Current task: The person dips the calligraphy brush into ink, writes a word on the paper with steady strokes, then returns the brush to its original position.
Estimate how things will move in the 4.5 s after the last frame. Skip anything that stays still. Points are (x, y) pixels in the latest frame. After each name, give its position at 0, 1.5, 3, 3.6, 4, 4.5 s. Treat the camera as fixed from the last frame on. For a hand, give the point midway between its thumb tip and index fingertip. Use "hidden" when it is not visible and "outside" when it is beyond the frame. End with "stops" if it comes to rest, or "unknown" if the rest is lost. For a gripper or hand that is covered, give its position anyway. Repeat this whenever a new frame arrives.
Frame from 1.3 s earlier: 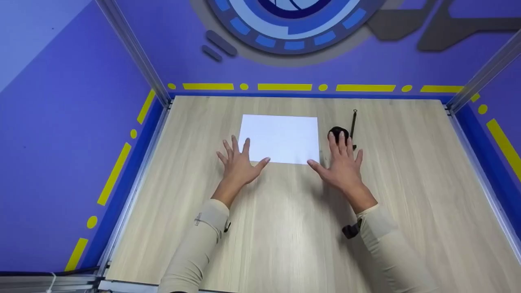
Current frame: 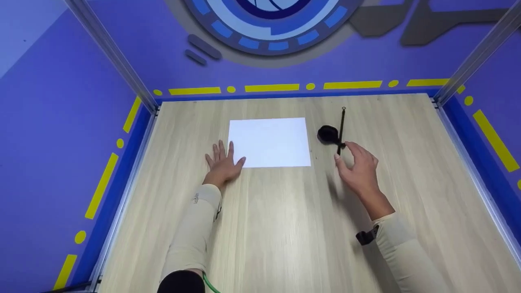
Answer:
black calligraphy brush: (341, 133) (341, 136) (340, 136) (341, 137) (343, 137) (364, 126)
right hand: (343, 153) (349, 135) (340, 137) (344, 137) (344, 137) (364, 126)

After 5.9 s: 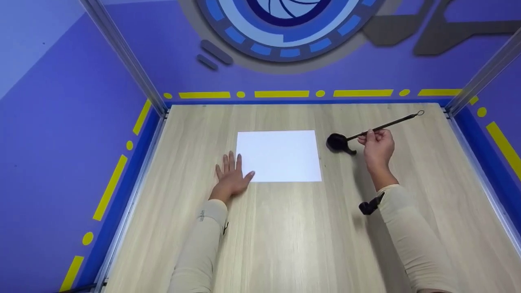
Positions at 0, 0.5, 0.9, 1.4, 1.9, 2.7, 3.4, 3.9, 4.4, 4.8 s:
black calligraphy brush: (379, 128) (373, 134) (357, 137) (358, 136) (376, 141) (360, 144) (375, 139) (381, 131) (388, 130) (382, 132)
right hand: (372, 134) (366, 138) (353, 141) (352, 142) (369, 145) (355, 147) (370, 142) (377, 135) stops

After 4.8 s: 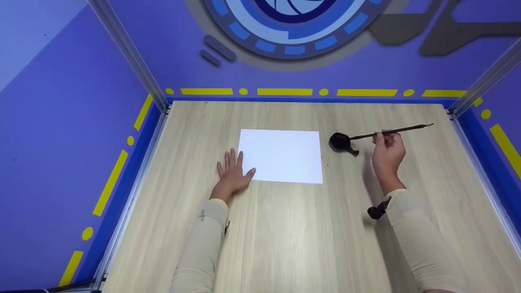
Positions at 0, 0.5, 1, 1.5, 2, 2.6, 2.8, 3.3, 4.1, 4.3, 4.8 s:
black calligraphy brush: (386, 133) (388, 132) (391, 131) (395, 130) (400, 134) (382, 129) (366, 129) (321, 129) (283, 132) (278, 133) (273, 135)
right hand: (382, 136) (385, 135) (388, 134) (390, 134) (393, 137) (375, 133) (360, 133) (317, 134) (279, 136) (275, 137) (270, 138)

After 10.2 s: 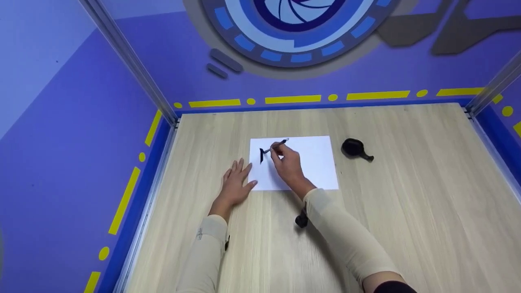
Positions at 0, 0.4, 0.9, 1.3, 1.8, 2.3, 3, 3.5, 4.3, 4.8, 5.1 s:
black calligraphy brush: (275, 146) (277, 146) (286, 141) (285, 143) (283, 144) (281, 145) (280, 145) (286, 141) (299, 138) stops
right hand: (274, 152) (276, 153) (284, 148) (282, 147) (282, 148) (280, 149) (279, 150) (284, 149) (294, 144) stops

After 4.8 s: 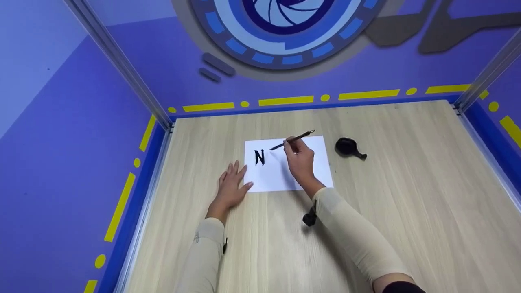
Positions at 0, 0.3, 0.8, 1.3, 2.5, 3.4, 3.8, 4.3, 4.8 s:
black calligraphy brush: (291, 141) (291, 142) (288, 143) (286, 144) (280, 146) (293, 136) (289, 143) stops

